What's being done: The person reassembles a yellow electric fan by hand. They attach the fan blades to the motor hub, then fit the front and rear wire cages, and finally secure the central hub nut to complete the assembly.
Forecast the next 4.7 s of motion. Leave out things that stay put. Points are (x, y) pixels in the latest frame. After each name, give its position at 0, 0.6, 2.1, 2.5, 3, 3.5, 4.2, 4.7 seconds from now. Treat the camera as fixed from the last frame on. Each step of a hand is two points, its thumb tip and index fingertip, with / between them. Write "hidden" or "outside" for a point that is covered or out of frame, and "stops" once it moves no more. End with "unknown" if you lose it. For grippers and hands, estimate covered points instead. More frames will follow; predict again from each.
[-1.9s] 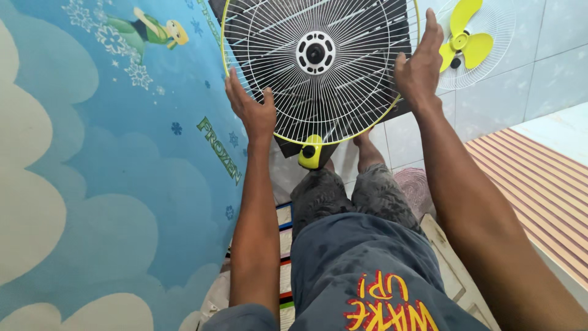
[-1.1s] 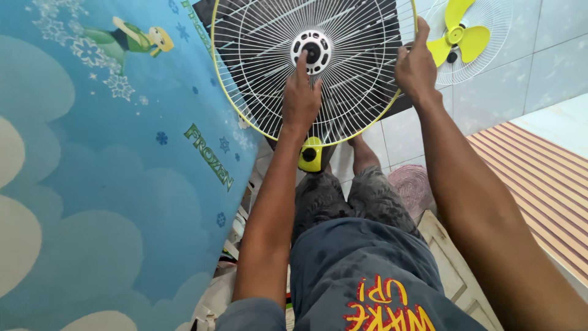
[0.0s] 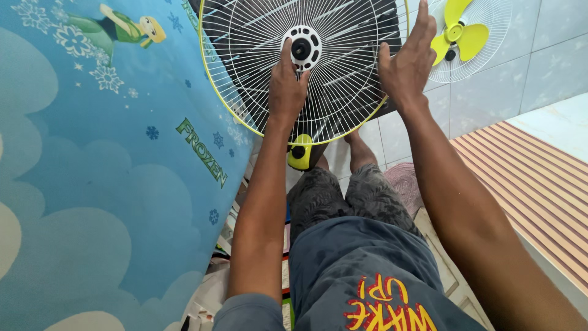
white wire fan cage with yellow rim: (301, 48) (300, 50) (282, 48) (288, 53) (292, 54) (290, 53) (288, 54) (274, 57)
black plastic hub nut: hidden hidden (400, 32) (332, 59) (286, 59) (286, 57) (287, 57) (278, 59)
left hand: (308, 73)/(287, 40) (309, 78)/(281, 39) (306, 85)/(283, 54) (297, 86)/(275, 57) (293, 91)/(278, 58) (295, 88)/(277, 54) (297, 88)/(274, 55) (278, 87)/(253, 63)
right hand: (387, 49)/(428, 8) (363, 77)/(380, 35) (390, 42)/(399, 15) (335, 77)/(333, 37) (292, 77)/(280, 38) (289, 70)/(282, 44) (291, 73)/(284, 45) (286, 75)/(275, 45)

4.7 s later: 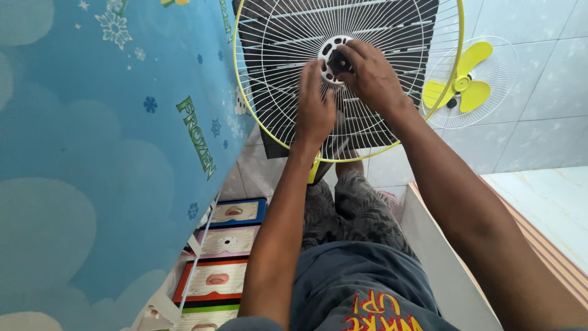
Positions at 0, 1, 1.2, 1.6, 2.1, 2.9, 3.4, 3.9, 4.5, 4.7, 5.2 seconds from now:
left hand: (331, 90)/(317, 59) (268, 107)/(255, 90) stops
right hand: (342, 80)/(342, 47) (337, 77)/(353, 51) (338, 82)/(347, 49) (342, 83)/(348, 53) (335, 80)/(356, 57) (346, 80)/(349, 47) (344, 80)/(350, 48) (345, 80)/(354, 49) (344, 81)/(357, 41) (340, 79)/(352, 54) (371, 81)/(362, 62)

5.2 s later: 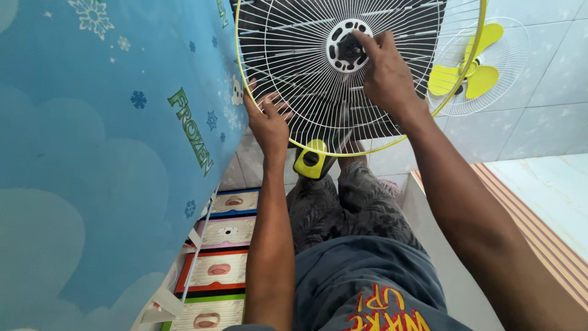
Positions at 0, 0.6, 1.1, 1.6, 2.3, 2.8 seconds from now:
right hand: (375, 66)/(365, 45) (377, 63)/(373, 68) (378, 57)/(373, 55) (353, 63)/(373, 62) (364, 67)/(366, 34) (380, 67)/(362, 28)

